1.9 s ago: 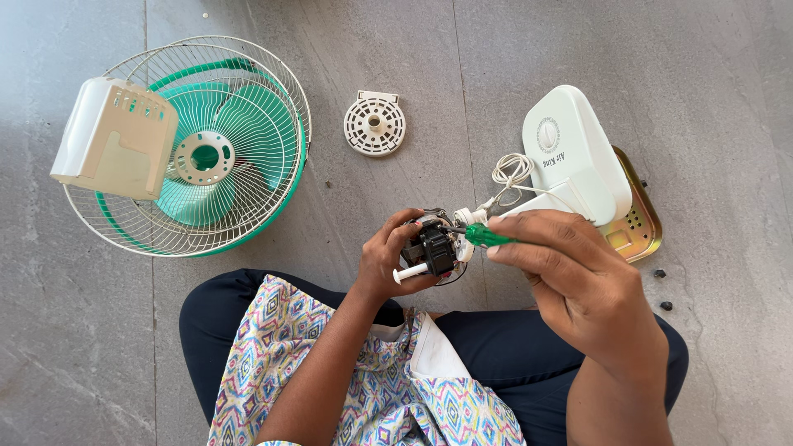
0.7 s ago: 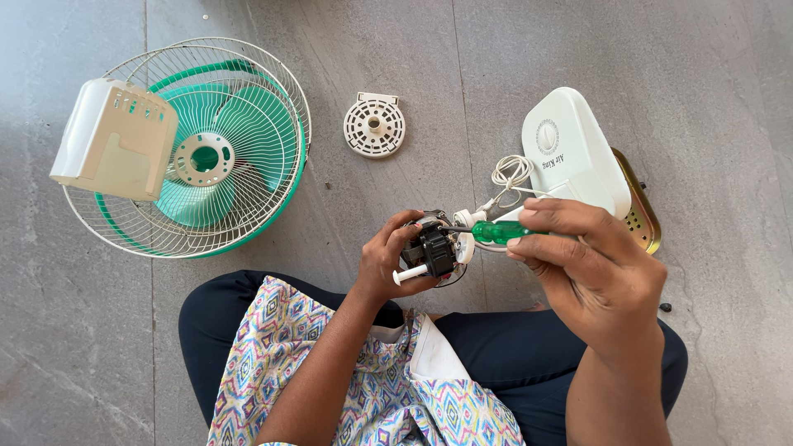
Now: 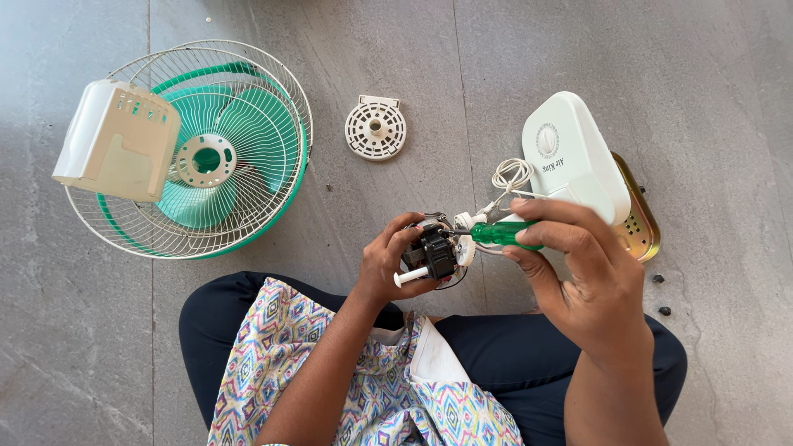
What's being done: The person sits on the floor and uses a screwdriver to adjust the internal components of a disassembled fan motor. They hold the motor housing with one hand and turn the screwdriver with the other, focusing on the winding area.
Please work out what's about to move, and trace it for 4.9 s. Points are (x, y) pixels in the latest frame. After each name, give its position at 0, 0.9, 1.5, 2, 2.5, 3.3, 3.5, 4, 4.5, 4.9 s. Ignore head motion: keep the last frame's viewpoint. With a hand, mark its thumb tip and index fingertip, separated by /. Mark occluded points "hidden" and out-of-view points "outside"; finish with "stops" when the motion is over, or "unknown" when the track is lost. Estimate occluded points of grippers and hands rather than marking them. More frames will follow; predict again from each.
green-handled screwdriver: (493, 233) (496, 242) (494, 240) (493, 241) (482, 236) (488, 246) (493, 252) (485, 250) (483, 248) (493, 256)
right hand: (500, 252)/(527, 238) (502, 261)/(516, 257) (500, 264)/(514, 257) (495, 264)/(506, 256) (496, 256)/(486, 240) (498, 277)/(503, 253) (491, 288)/(508, 267) (503, 291)/(495, 268) (515, 284)/(496, 262) (498, 294)/(502, 283)

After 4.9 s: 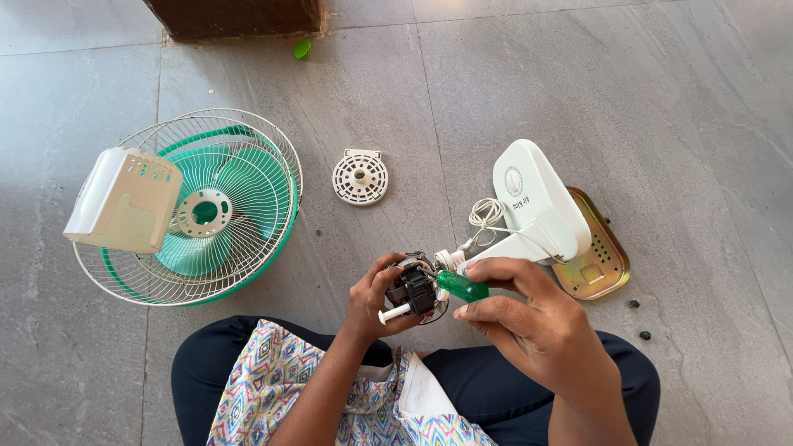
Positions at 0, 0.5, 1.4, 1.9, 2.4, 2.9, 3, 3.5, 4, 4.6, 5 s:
green-handled screwdriver: (457, 286) (452, 282) (453, 290) (452, 283) (451, 283) (452, 282) (453, 287) (451, 276) (446, 278) (443, 281) (461, 269)
right hand: (464, 321)/(465, 310) (462, 319)/(455, 292) (464, 331)/(467, 318) (457, 322)/(461, 299) (461, 317)/(460, 293) (462, 321)/(461, 300) (467, 326)/(462, 310) (474, 313)/(454, 287) (474, 306)/(459, 278) (483, 315)/(455, 297) (466, 297)/(465, 282)

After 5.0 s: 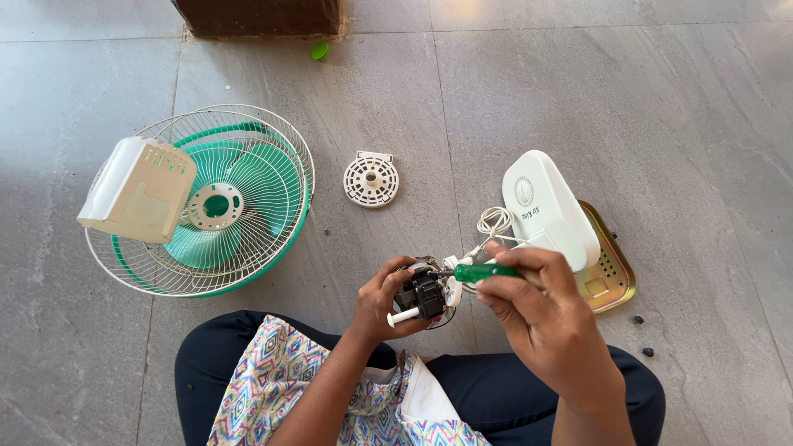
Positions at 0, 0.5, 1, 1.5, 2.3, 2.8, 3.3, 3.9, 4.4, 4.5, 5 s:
green-handled screwdriver: (475, 273) (469, 274) (469, 275) (469, 279) (472, 291) (473, 281) (475, 283) (486, 286) (474, 280) (478, 273) (475, 267)
right hand: (478, 300)/(479, 285) (482, 299)/(475, 280) (488, 294)/(484, 274) (477, 302)/(483, 281) (481, 323)/(484, 309) (504, 303)/(493, 288) (487, 303)/(487, 278) (485, 302)/(506, 278) (505, 301)/(490, 280) (503, 293)/(487, 274) (484, 299)/(491, 281)

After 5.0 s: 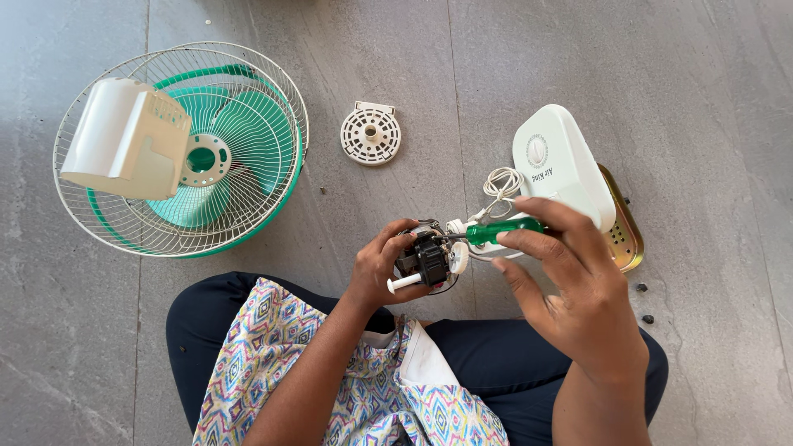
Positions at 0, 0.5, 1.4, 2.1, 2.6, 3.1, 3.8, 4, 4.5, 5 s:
green-handled screwdriver: (491, 233) (485, 242) (500, 244) (497, 241) (494, 245) (491, 246) (483, 257) (486, 253) (526, 242) (559, 236)
right hand: (498, 268)/(510, 248) (498, 260)/(508, 242) (526, 264)/(529, 250) (520, 264)/(526, 244) (523, 270)/(516, 258) (531, 268)/(515, 256) (527, 290)/(503, 281) (501, 275)/(498, 244) (549, 238)/(548, 218) (553, 207)/(557, 205)

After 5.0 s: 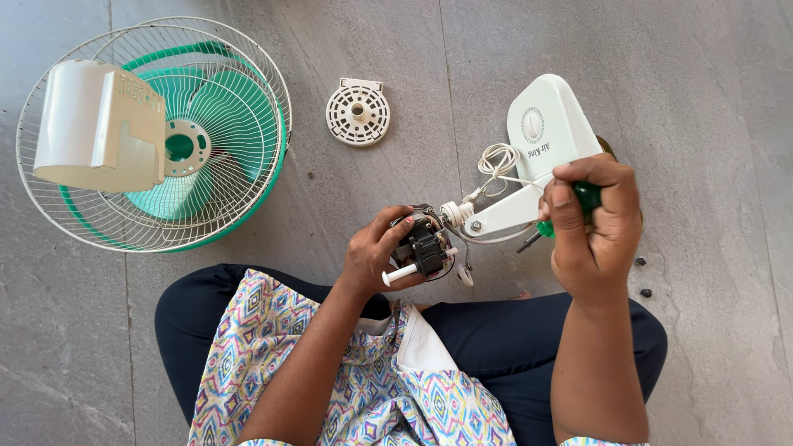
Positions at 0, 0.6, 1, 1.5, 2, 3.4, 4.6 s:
green-handled screwdriver: (558, 219) (491, 235) (461, 220) (464, 220) (465, 227) stops
right hand: (552, 188)/(556, 185) (431, 225)/(438, 218) (425, 229)/(430, 219) stops

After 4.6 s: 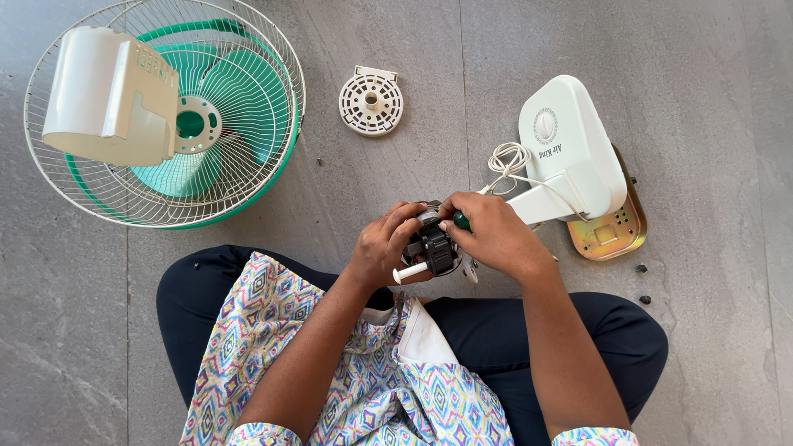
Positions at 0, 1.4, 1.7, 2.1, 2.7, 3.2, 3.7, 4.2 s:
green-handled screwdriver: (476, 225) (487, 232) (484, 232) (482, 237) (483, 221) (472, 225) (462, 224) (454, 225)
right hand: (442, 226)/(446, 214) (442, 231)/(444, 221) (444, 231)/(447, 223) (446, 235)/(449, 224) (457, 218)/(455, 207) (441, 233)/(442, 223) (428, 234)/(430, 227) (430, 237)/(431, 229)

